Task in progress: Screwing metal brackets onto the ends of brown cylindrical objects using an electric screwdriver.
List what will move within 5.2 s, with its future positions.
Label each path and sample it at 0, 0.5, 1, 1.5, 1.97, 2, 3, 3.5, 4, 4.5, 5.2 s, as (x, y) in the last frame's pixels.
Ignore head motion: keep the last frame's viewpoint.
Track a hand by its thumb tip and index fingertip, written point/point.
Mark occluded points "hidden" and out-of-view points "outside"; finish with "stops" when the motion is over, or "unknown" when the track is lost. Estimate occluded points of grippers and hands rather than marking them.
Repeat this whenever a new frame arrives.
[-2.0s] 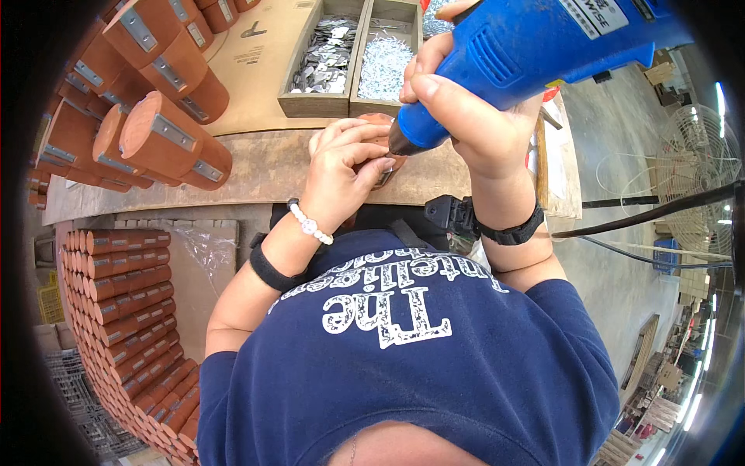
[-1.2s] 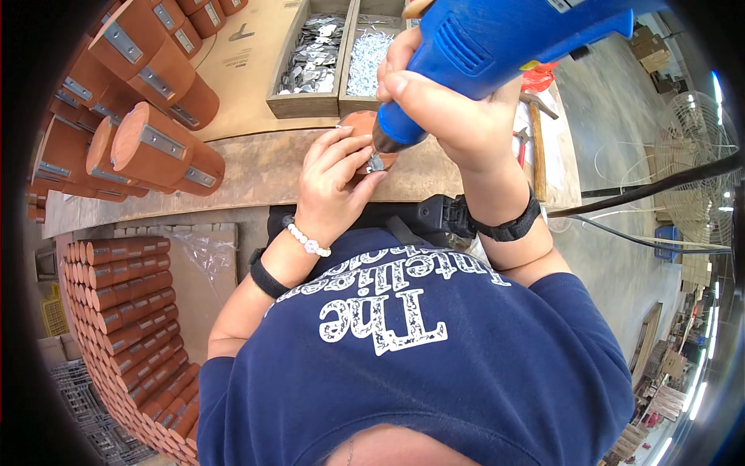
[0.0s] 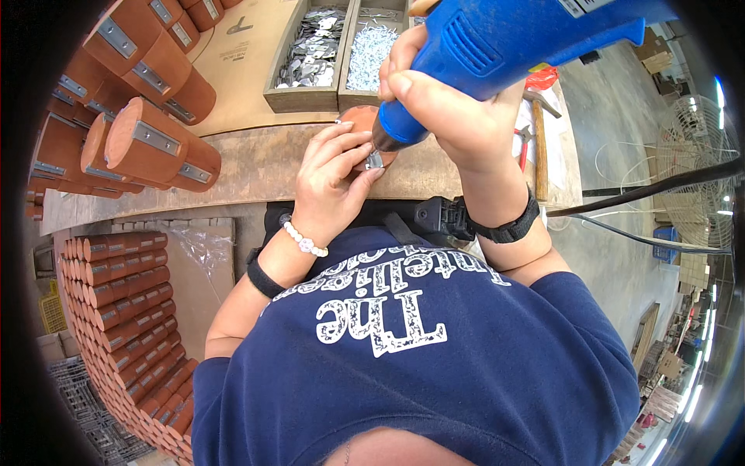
blue electric screwdriver: (495, 44) (489, 44) (519, 45) (588, 85) (598, 95) (599, 97) (610, 123) (616, 128) (621, 126) (615, 143) (610, 155)
small silver screw: hidden hidden hidden hidden hidden hidden hidden hidden hidden (382, 119) (385, 148)
right hand: (389, 82)/(421, 11) (394, 73)/(410, 57) (423, 76)/(429, 2) (565, 80)/(564, 15) (575, 94)/(577, 36) (576, 96)/(579, 39) (599, 117)/(604, 61) (605, 116)/(613, 65) (609, 119)/(618, 62) (646, 159)/(655, 87) (626, 164)/(643, 82)

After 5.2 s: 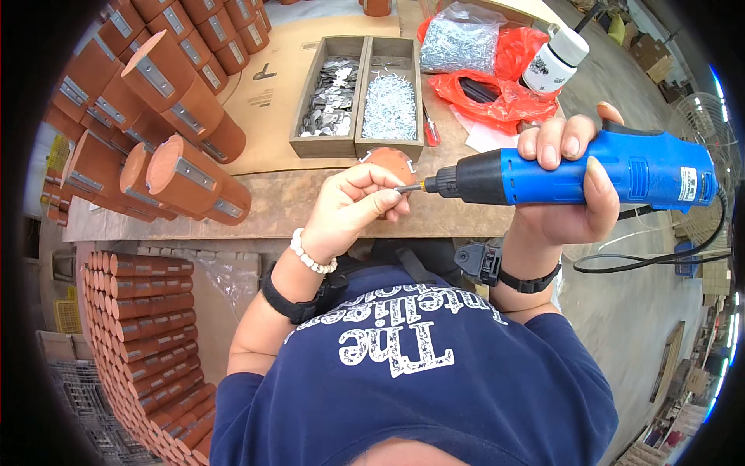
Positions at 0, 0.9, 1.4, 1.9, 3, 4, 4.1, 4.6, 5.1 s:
blue electric screwdriver: (584, 175) (599, 171) (597, 168) (606, 172) (596, 171) (559, 143) (553, 139) (532, 121) (519, 106)
brown cylinder with metal strips: (388, 175) (388, 175) (382, 182) (373, 181) stops
small metal bracket plate: (379, 195) (379, 195) (361, 185) (346, 183) hidden hidden hidden hidden hidden
small silver screw: (395, 190) (429, 165) (434, 165) (446, 167) (429, 183) (396, 187) (395, 186) (378, 186) (374, 185)
left hand: (394, 193)/(402, 189) (397, 181)/(375, 132) (379, 205)/(401, 143) (330, 96)/(335, 91) (378, 174)/(388, 158) (376, 203)/(373, 181) (377, 203)/(373, 182) (382, 198)/(373, 182) (385, 199)/(375, 185)
right hand: (600, 179)/(610, 97) (608, 180)/(620, 105) (607, 173)/(617, 109) (609, 171)/(621, 114) (606, 175)/(608, 110) (533, 143)/(536, 79) (523, 137)/(528, 74) (476, 121)/(494, 62) (442, 122)/(464, 54)

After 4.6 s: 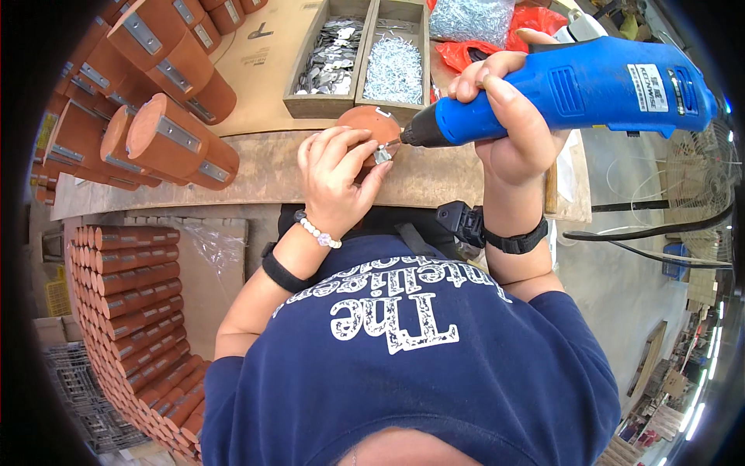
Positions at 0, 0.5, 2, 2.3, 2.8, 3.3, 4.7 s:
blue electric screwdriver: (561, 96) (551, 77) (517, 40) (500, 38) (474, 36) (450, 40) (474, 41)
right hand: (500, 87)/(524, 29) (464, 82)/(493, 15) (398, 80)/(431, 7) (393, 69)/(409, 28) (400, 48)/(418, 13) (379, 53)/(393, 15) (395, 70)/(402, 44)

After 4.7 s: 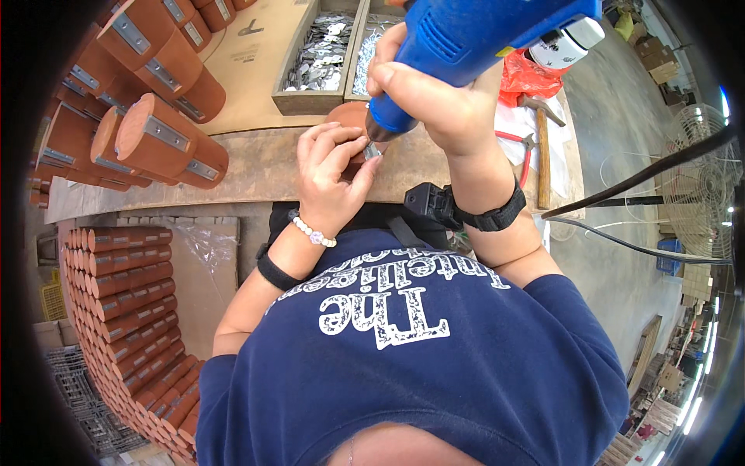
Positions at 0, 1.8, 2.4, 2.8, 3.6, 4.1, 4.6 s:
blue electric screwdriver: (466, 35) (583, 100) (605, 126) (610, 137) (619, 146) (624, 151) (624, 165)
brown cylinder with metal strips: (355, 136) (370, 126) (389, 142) stops
small metal bracket plate: hidden (346, 118) (374, 123) stops
small silver screw: hidden hidden hidden hidden hidden (387, 86) (410, 145)
left hand: (370, 159)/(362, 143) (374, 165)/(337, 110) (355, 185)/(376, 92) (378, 82)/(379, 73) (383, 58)/(382, 54) (370, 90)/(380, 82) (394, 142)/(399, 134)
right hand: (383, 65)/(391, 38) (557, 89)/(569, 44) (585, 118)/(593, 69) (590, 129)/(601, 83) (602, 137)/(612, 87) (604, 145)/(615, 93) (624, 161)/(634, 96)

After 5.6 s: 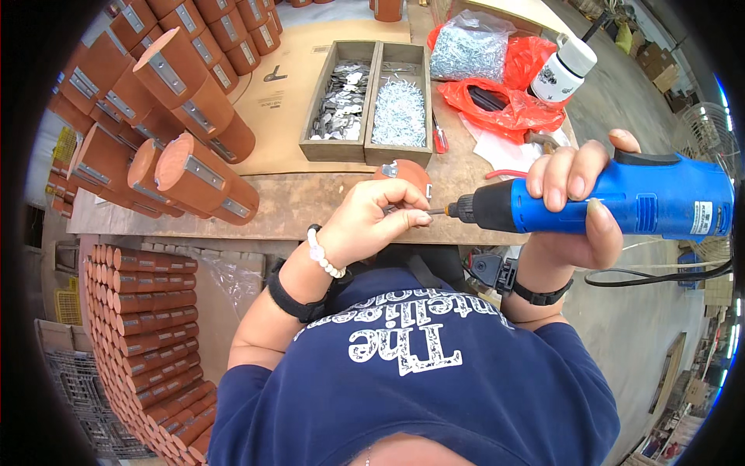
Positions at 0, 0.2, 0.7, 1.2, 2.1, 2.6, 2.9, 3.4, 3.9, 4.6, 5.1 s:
blue electric screwdriver: (605, 198) (606, 195) (594, 185) (594, 186) (580, 167) (580, 168) (586, 173) (599, 186) (596, 185) (583, 187) (581, 184)
small metal bracket plate: (387, 204) (387, 204) (387, 204) (370, 191) (370, 188) stops
small silver screw: (425, 213) (426, 206) (432, 182) (438, 184) (436, 175) (431, 178) (439, 181) (449, 188) (440, 191) (425, 201) (425, 199)
left hand: (421, 217)/(423, 209) (426, 217)/(427, 215) (423, 225)/(402, 156) (381, 222)/(392, 142) (378, 224)/(395, 158) (377, 222)/(398, 156) (355, 134)/(360, 104) (345, 111)/(342, 106) (391, 186)/(395, 180) (403, 210)/(397, 187) (405, 214)/(397, 191)
right hand: (602, 219)/(619, 120) (599, 217)/(615, 118) (604, 188)/(612, 122) (607, 190)/(614, 130) (591, 167)/(594, 115) (589, 167)/(594, 115) (597, 173)/(604, 122) (607, 184)/(616, 132) (606, 187)/(611, 129) (588, 189)/(594, 125) (586, 184)/(590, 123)

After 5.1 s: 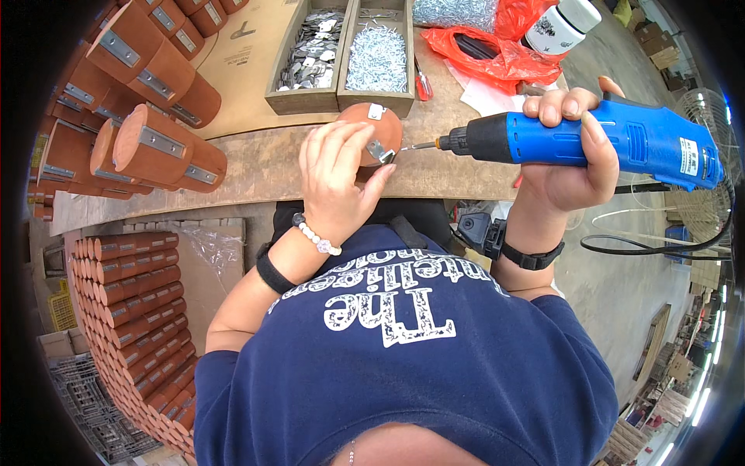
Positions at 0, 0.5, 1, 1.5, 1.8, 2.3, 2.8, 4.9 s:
blue electric screwdriver: (591, 140) (593, 141) (595, 142) (597, 143) (590, 140) (579, 128) (549, 83) (438, 15)
small metal bracket plate: (340, 135) (340, 135) (340, 135) (336, 130) (333, 127) (329, 123) stops
small metal bracket plate: (376, 149) (376, 151) (375, 166) (386, 155) (378, 158) (357, 158) stops
small silver screw: (405, 148) (408, 147) (411, 146) (416, 145) (411, 149) (386, 153) (350, 151) hidden
left hand: (384, 166)/(374, 141) (377, 171)/(370, 143) (363, 176)/(368, 160) (378, 158)/(385, 144) (372, 168)/(375, 150) (359, 167)/(352, 145) stops

